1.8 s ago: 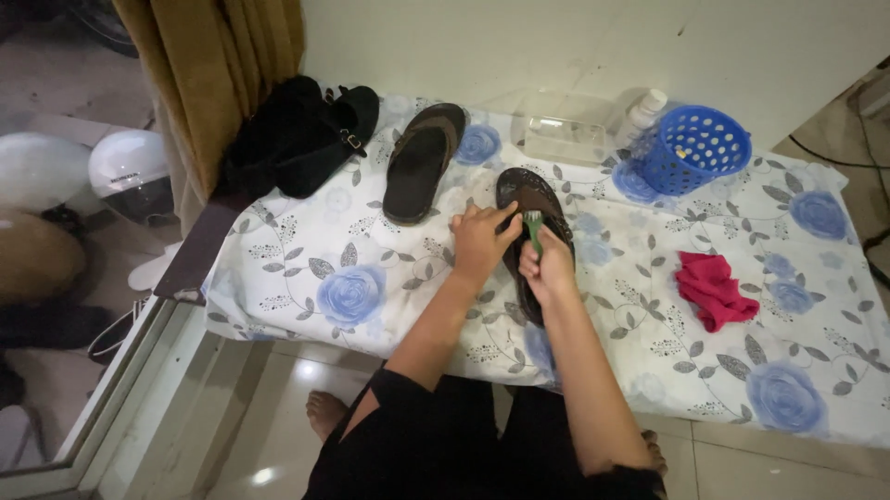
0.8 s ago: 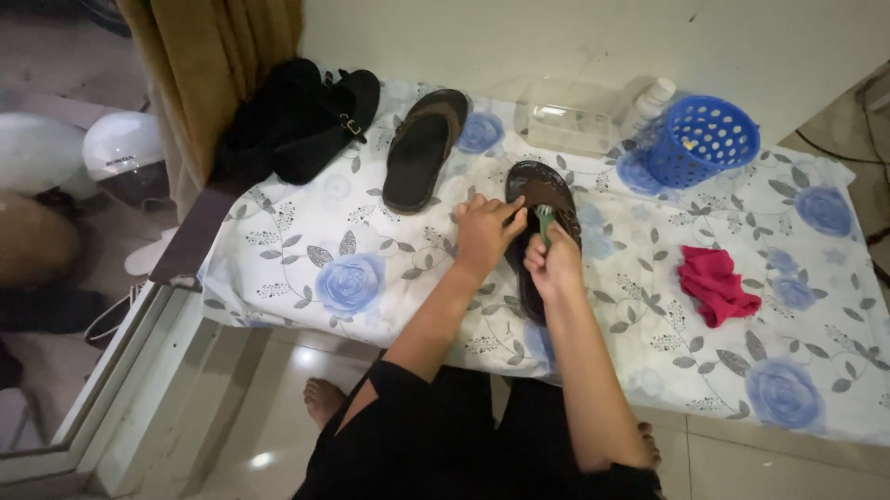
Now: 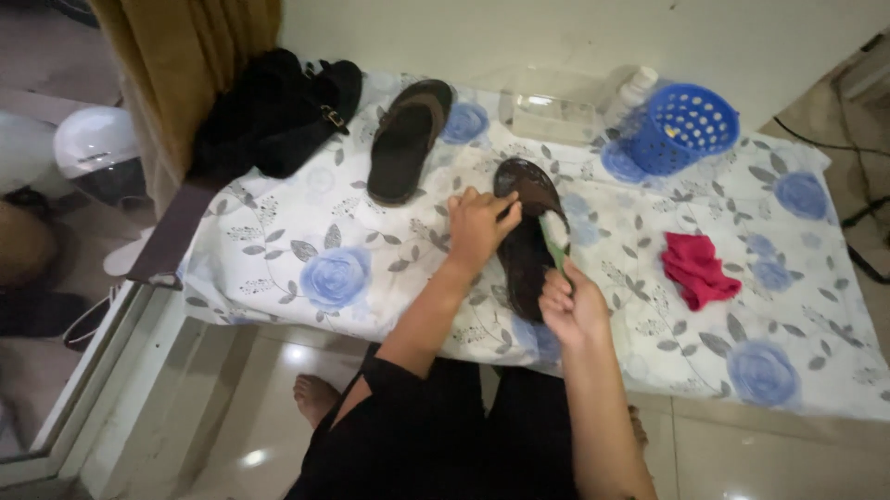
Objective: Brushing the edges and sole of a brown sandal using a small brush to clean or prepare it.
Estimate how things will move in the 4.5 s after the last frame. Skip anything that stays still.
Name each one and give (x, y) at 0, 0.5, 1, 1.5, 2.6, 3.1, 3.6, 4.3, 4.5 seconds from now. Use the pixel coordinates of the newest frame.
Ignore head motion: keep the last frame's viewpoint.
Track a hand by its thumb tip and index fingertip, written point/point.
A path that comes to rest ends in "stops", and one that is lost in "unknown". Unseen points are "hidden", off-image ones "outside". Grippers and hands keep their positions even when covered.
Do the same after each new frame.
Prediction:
small green brush: (556, 247) (613, 289) (570, 233) (552, 262) (522, 258) (514, 261) (514, 271) (515, 259) (518, 243)
left hand: (521, 207)/(516, 200) (516, 206)/(504, 184) (542, 325)/(538, 299) (540, 322)/(530, 302) (518, 306)/(514, 322) (518, 314)/(517, 312) stops
right hand: (564, 258)/(570, 287) (628, 294)/(611, 311) (566, 267)/(566, 247) (558, 298)/(550, 267) (524, 289)/(516, 260) (524, 290)/(515, 260) (528, 303)/(516, 273) (525, 285)/(515, 259) (518, 284)/(514, 242)

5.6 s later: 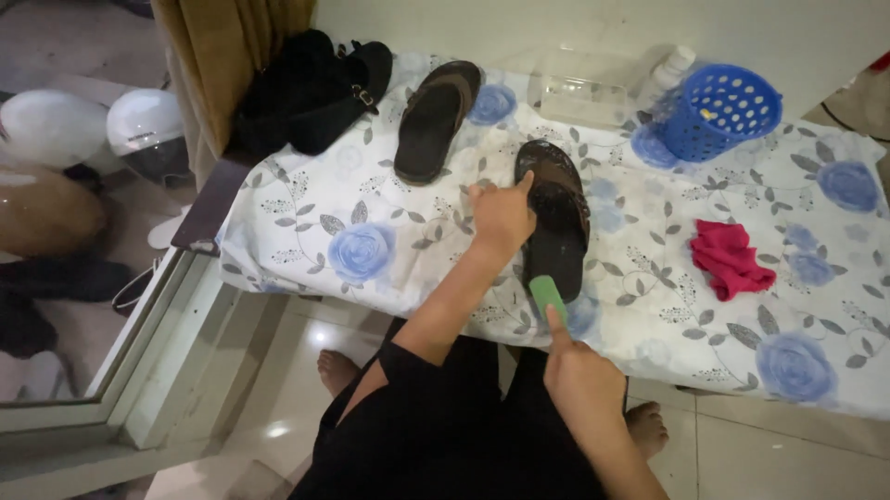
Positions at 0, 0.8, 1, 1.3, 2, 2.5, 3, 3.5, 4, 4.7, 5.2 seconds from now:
small green brush: (551, 304) (530, 276) (549, 307) (534, 282) (550, 313) (559, 314) (555, 300) (578, 279) (580, 271) (571, 284) (555, 286)
left hand: (527, 211)/(530, 176) (520, 211)/(534, 176) (521, 215)/(536, 177) (518, 212)/(534, 178) (527, 214)/(533, 182) (524, 211)/(532, 182) (541, 234)/(514, 199) (537, 244)/(522, 239) stops
right hand: (558, 353)/(555, 311) (540, 330)/(533, 277) (557, 351)/(549, 309) (547, 333)/(539, 284) (562, 354)/(551, 315) (573, 357)/(560, 320) (566, 339)/(555, 309) (587, 316)/(580, 296) (590, 309)/(580, 278) (573, 326)/(564, 296) (553, 329)/(548, 305)

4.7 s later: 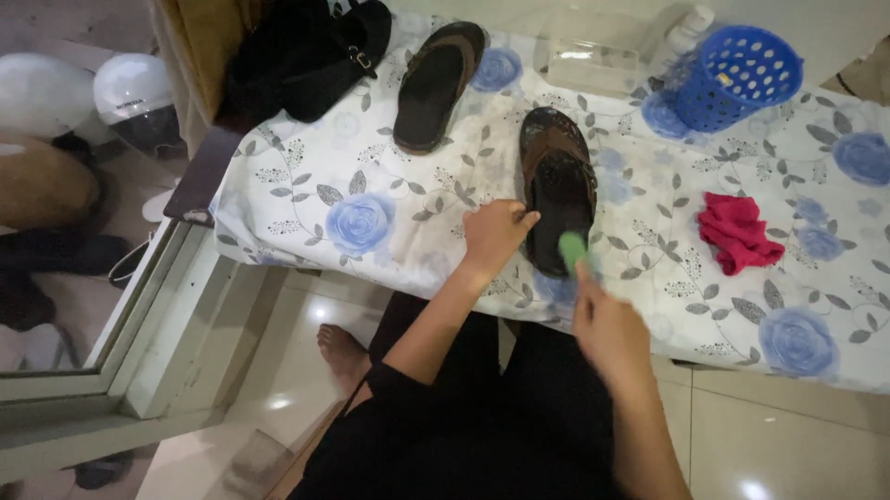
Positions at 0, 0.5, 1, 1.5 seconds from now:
small green brush: (577, 258) (561, 260) (557, 260) (597, 261)
left hand: (538, 213)/(525, 209) (538, 212)/(527, 210) (538, 211)/(524, 210) (517, 201)/(508, 223)
right hand: (579, 302)/(570, 271) (558, 304)/(553, 280) (563, 299)/(555, 272) (596, 295)/(604, 260)

